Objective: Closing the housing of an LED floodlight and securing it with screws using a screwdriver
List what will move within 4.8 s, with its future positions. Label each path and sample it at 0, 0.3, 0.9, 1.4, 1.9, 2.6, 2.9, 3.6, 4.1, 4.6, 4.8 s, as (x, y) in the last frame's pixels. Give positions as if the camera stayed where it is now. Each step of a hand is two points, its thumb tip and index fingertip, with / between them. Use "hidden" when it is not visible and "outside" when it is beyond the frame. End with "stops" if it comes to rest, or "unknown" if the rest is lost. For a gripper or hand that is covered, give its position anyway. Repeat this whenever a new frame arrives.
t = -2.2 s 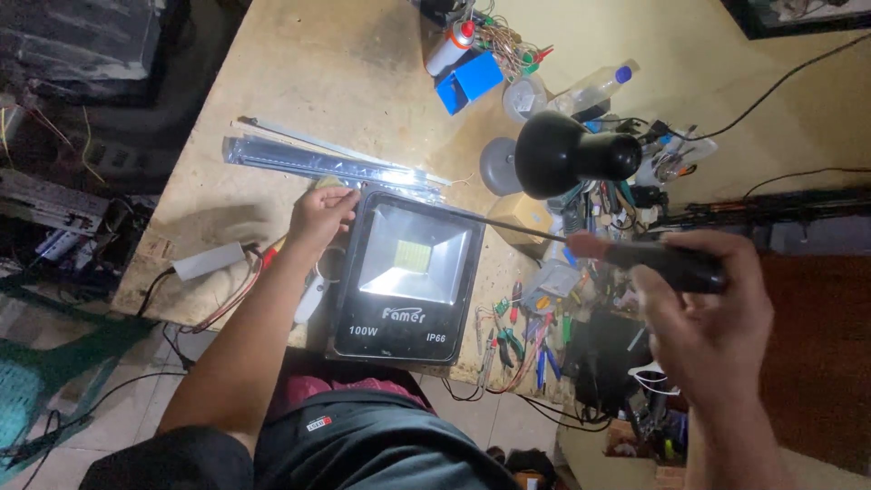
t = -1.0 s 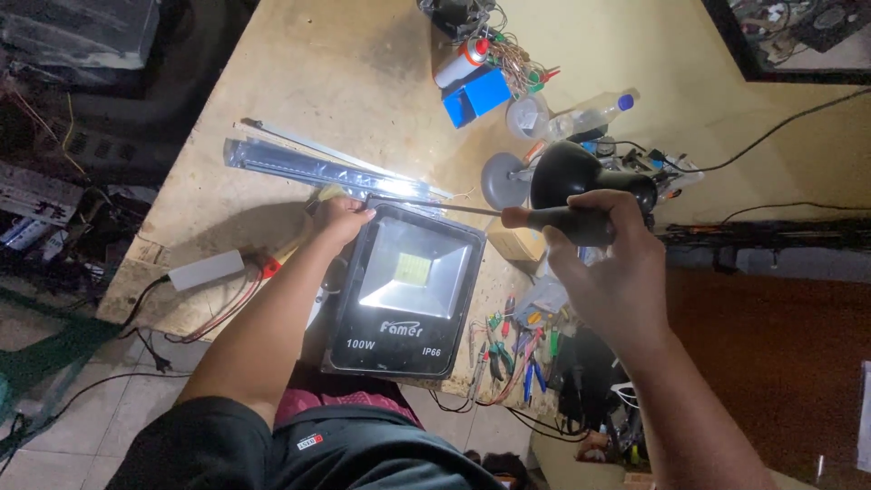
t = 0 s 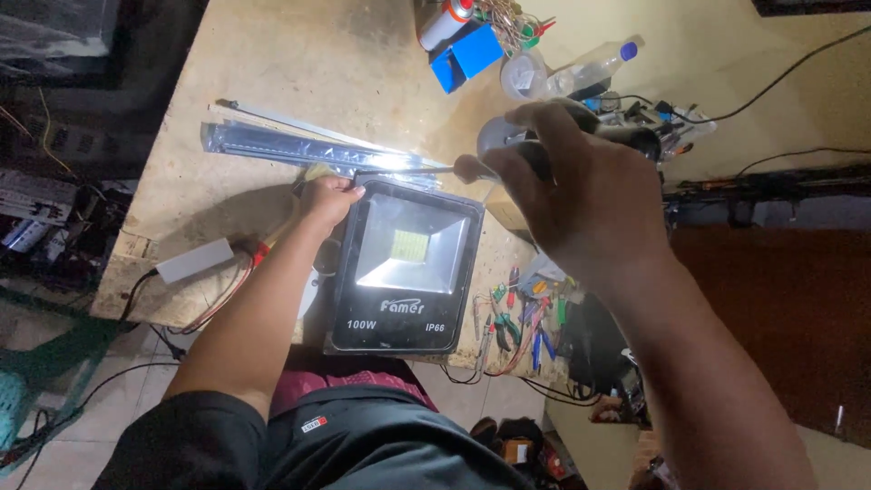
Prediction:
long screwdriver with black and orange handle: (465, 169) (462, 165) (462, 174) (473, 160) (476, 162) (480, 178) (472, 175) (484, 171) (478, 168) (489, 168) (485, 169)
left hand: (363, 192)/(356, 187) (363, 191)/(350, 184) (363, 186)/(350, 178) (359, 173)/(363, 146) (346, 191)/(341, 178) (358, 189)/(347, 172) (352, 180)/(351, 168) (352, 173)/(353, 168) stops
right hand: (497, 151)/(517, 119) (468, 160)/(501, 97) (502, 187)/(504, 98) (474, 156)/(492, 101) (479, 151)/(514, 95) (490, 154)/(506, 118) (475, 152)/(501, 113) (474, 153)/(505, 113) (499, 159)/(504, 133) (496, 143)/(519, 123) (497, 168)/(510, 115)

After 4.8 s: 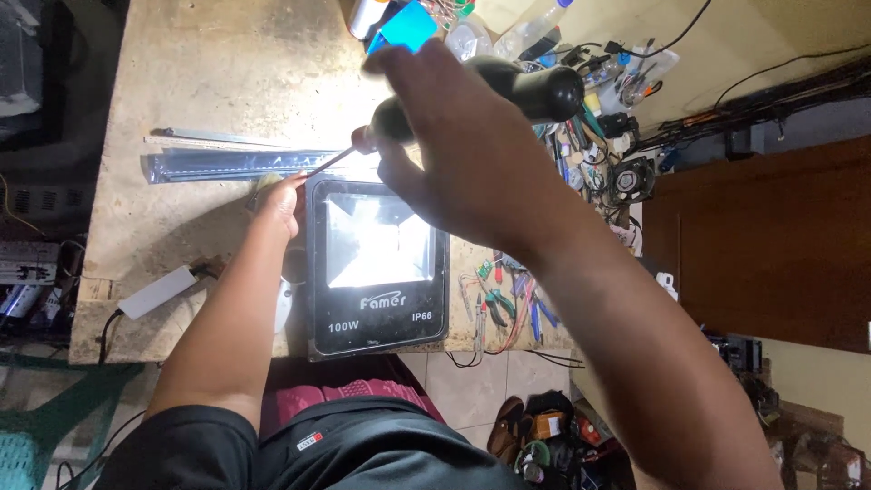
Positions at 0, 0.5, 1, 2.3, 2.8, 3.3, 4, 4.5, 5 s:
long screwdriver with black and orange handle: (363, 140) (372, 143) (367, 150) hidden (407, 156) (627, 322) (609, 310) (639, 340) (641, 382)
left hand: (307, 178)/(306, 170) (307, 181)/(306, 171) (302, 178)/(305, 173) (295, 180)/(298, 173) (299, 173)/(299, 180) (298, 171)/(285, 170) (424, 306)/(417, 297) (480, 296)/(462, 295) (462, 284)/(461, 280)
right hand: (378, 137)/(372, 78) (378, 144)/(401, 112) (372, 151)/(390, 115) unknown

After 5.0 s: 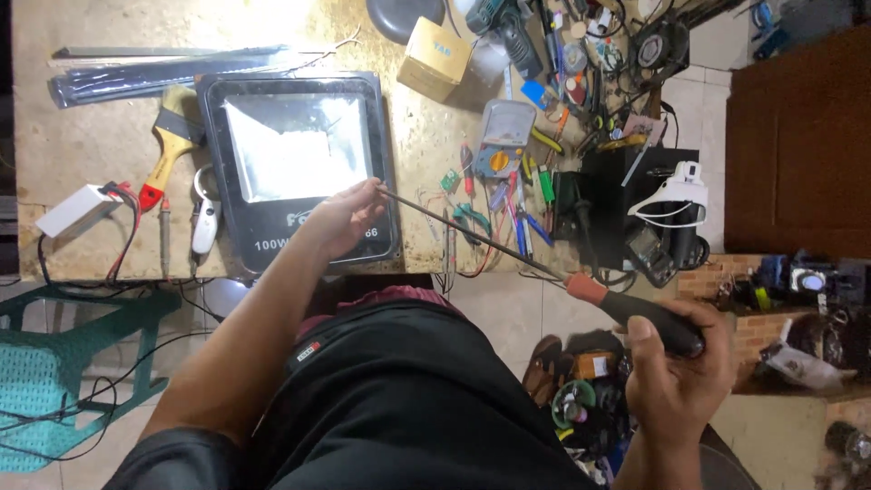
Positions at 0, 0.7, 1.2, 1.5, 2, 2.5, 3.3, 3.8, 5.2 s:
long screwdriver with black and orange handle: (578, 286) (584, 340) (550, 347) (522, 337) (515, 327) (519, 324) (444, 333) (456, 322) (454, 305)
small metal screw: (377, 186) (374, 212) (389, 245) (395, 259) (396, 259) (400, 258) hidden hidden hidden
left hand: (376, 186)/(385, 185) (370, 209)/(377, 204) (390, 259)/(394, 267) (390, 257)/(387, 271) (391, 255)/(392, 270) (389, 254)/(387, 267) (389, 254)/(383, 269) (388, 253)/(387, 264) (413, 274)/(401, 273)
right hand: (646, 321)/(668, 306) (661, 385)/(686, 374) (588, 404)/(623, 377) (564, 387)/(591, 354) (551, 368)/(573, 342) (557, 363)/(577, 336) (469, 391)/(467, 357) (488, 378)/(484, 322) (497, 354)/(495, 300)

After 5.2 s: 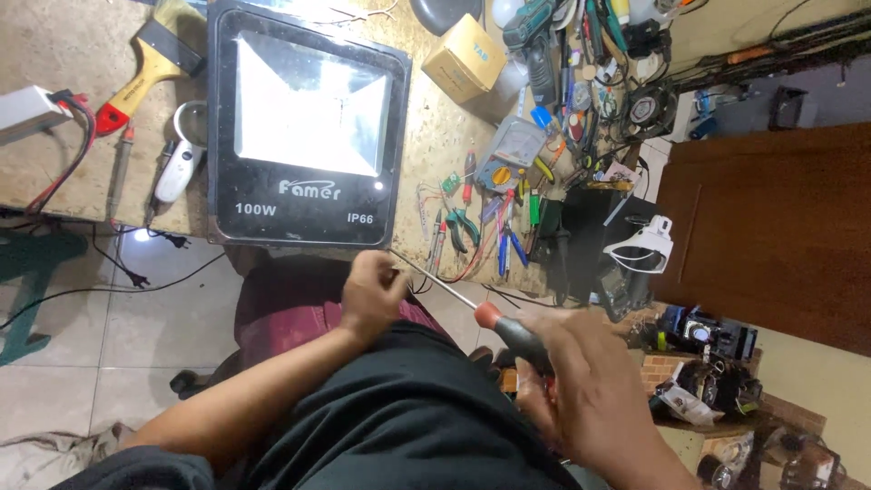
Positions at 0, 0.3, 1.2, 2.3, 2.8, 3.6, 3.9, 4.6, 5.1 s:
long screwdriver with black and orange handle: (486, 314) (501, 316) (501, 336) (506, 334) (502, 337) (512, 341) (514, 338) (511, 331) (512, 330)
left hand: (411, 270)/(397, 267) (455, 286)/(456, 280) (449, 299)/(455, 294) (434, 296)/(454, 293) (430, 299)/(444, 296) (426, 296)/(443, 291) (427, 295)/(441, 291) stops
right hand: (525, 371)/(532, 317) (525, 352)/(550, 322) (545, 376)/(573, 368) (546, 367)/(569, 362) (527, 379)/(593, 339) (541, 367)/(580, 346) (557, 353)/(561, 382) (533, 366)/(569, 341) (533, 364)/(570, 341)

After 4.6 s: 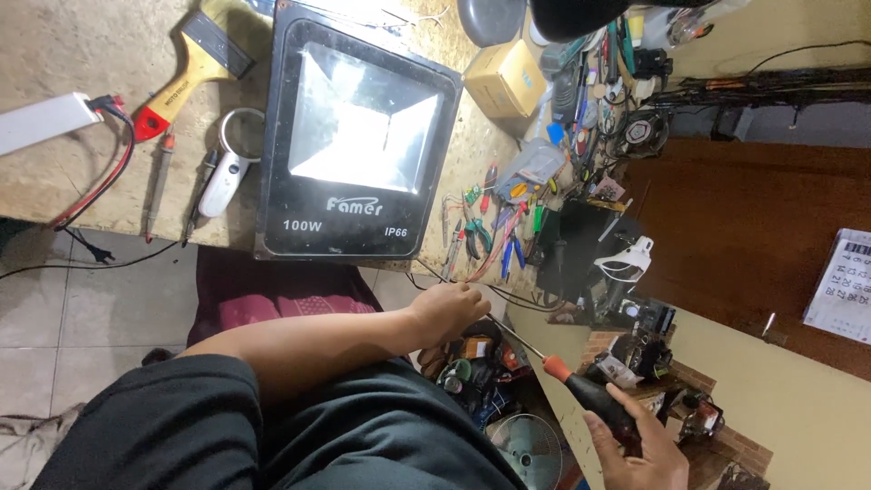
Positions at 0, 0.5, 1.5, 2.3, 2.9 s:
long screwdriver with black and orange handle: (553, 366) (553, 365) (551, 360) (550, 357) (566, 326)
left hand: (466, 314)/(478, 313) (464, 312)/(477, 309) (467, 326)/(481, 304) (462, 319)/(477, 304) (303, 160)/(287, 131)
right hand: (588, 410)/(610, 385) (589, 409)/(611, 385) (600, 384)/(605, 390) (597, 381)/(601, 383) (593, 365)/(575, 356)

